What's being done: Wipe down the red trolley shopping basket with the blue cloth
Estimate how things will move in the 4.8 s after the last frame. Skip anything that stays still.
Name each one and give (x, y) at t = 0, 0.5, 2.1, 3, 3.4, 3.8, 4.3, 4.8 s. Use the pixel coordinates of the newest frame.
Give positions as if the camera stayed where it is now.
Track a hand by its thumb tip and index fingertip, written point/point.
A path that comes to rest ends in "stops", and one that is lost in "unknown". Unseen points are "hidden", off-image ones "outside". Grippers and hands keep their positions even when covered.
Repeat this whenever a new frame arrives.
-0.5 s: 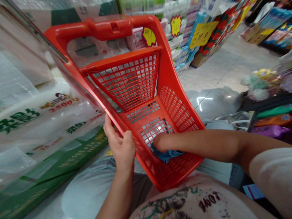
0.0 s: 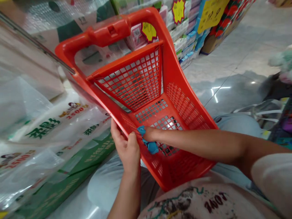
red trolley shopping basket: (148, 103) (147, 104) (148, 111) (148, 110) (148, 110) (148, 113) (148, 114) (150, 111)
blue cloth: (149, 142) (160, 160) (125, 117) (132, 100) (138, 91) (153, 108) (154, 108) (148, 75)
left hand: (133, 132)/(114, 115) (132, 131)/(115, 116) (126, 128)/(110, 119) (126, 130)/(110, 119) (126, 128)/(110, 118) (126, 128)/(111, 119) (126, 130)/(111, 119) (112, 106)/(90, 84)
right hand: (140, 138)/(141, 138) (146, 150)/(147, 150) (115, 107)/(103, 103) (134, 94)/(130, 94) (145, 90)/(140, 84) (142, 100)/(144, 97) (145, 116)/(145, 105) (149, 79)/(153, 66)

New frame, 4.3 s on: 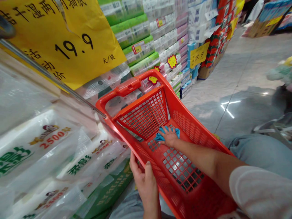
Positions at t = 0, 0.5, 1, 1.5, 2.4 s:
red trolley shopping basket: (163, 143) (165, 142) (161, 140) stops
blue cloth: (167, 134) (159, 108) (141, 109) (152, 94) (143, 93)
left hand: (145, 160)/(132, 150) (136, 140)/(122, 126) (133, 102)/(132, 103) (133, 102)/(132, 102) (131, 98)/(130, 103)
right hand: (159, 143)/(158, 132) (159, 111)/(162, 101) (148, 111)/(145, 102) (153, 102)/(151, 91) (150, 92)/(146, 88)

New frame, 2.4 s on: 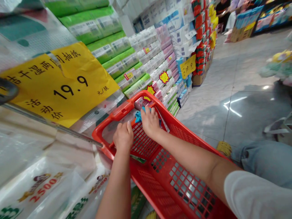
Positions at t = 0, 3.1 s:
red trolley shopping basket: (164, 161) (173, 152)
blue cloth: (140, 115) outside
left hand: (128, 123)/(129, 126) (156, 170)/(149, 151)
right hand: (146, 113)/(143, 110) (249, 215)/(241, 212)

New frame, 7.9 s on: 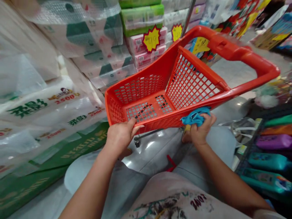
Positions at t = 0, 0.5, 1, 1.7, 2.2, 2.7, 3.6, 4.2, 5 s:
red trolley shopping basket: (171, 91) (162, 87) (162, 81) (162, 84) hidden hidden (167, 83) (167, 80) (163, 83)
blue cloth: (195, 117) (188, 97) (174, 102) (165, 111) (162, 111) (153, 113) (140, 132) (157, 112) (171, 104)
left hand: (140, 126)/(132, 124) (141, 120)/(135, 119) (143, 113)/(139, 118) (145, 110)/(140, 114) unknown
right hand: (192, 122)/(194, 116) (185, 101)/(192, 96) (173, 104)/(178, 100) (162, 114)/(165, 107) (155, 116)/(161, 109) (152, 120)/(157, 112) (141, 137)/(142, 128) (158, 116)/(162, 110) (173, 105)/(176, 101)

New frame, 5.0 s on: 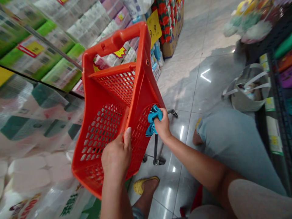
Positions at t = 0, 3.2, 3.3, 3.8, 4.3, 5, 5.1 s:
red trolley shopping basket: (121, 116) (96, 139) (96, 139) (93, 139) (108, 121) (112, 118) (111, 116)
blue cloth: (154, 119) (132, 177) (131, 176) (122, 169) (131, 142) (114, 175) (116, 165)
left hand: (128, 130)/(128, 144) (144, 194)/(127, 163) (140, 187)/(127, 163) (123, 182)/(114, 170) (137, 156)/(128, 139) (126, 173)/(117, 150) (127, 167)/(120, 148)
right hand: (156, 120)/(157, 112) (127, 178)/(125, 167) (125, 179)/(121, 168) (122, 155)/(124, 149) (123, 135)/(135, 131) (121, 140)/(130, 137) (123, 139)/(130, 137)

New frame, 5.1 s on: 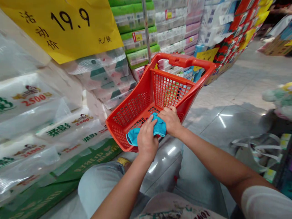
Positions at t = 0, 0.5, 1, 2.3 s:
blue cloth: (147, 130) (148, 128) (147, 130) (166, 118)
left hand: (150, 136)/(156, 122) (148, 135)/(149, 121) (146, 140)/(156, 126) (160, 119)/(167, 112)
right hand: (157, 118)/(158, 121) (155, 121)/(156, 121) (163, 117)/(162, 115) (157, 134)/(156, 135)

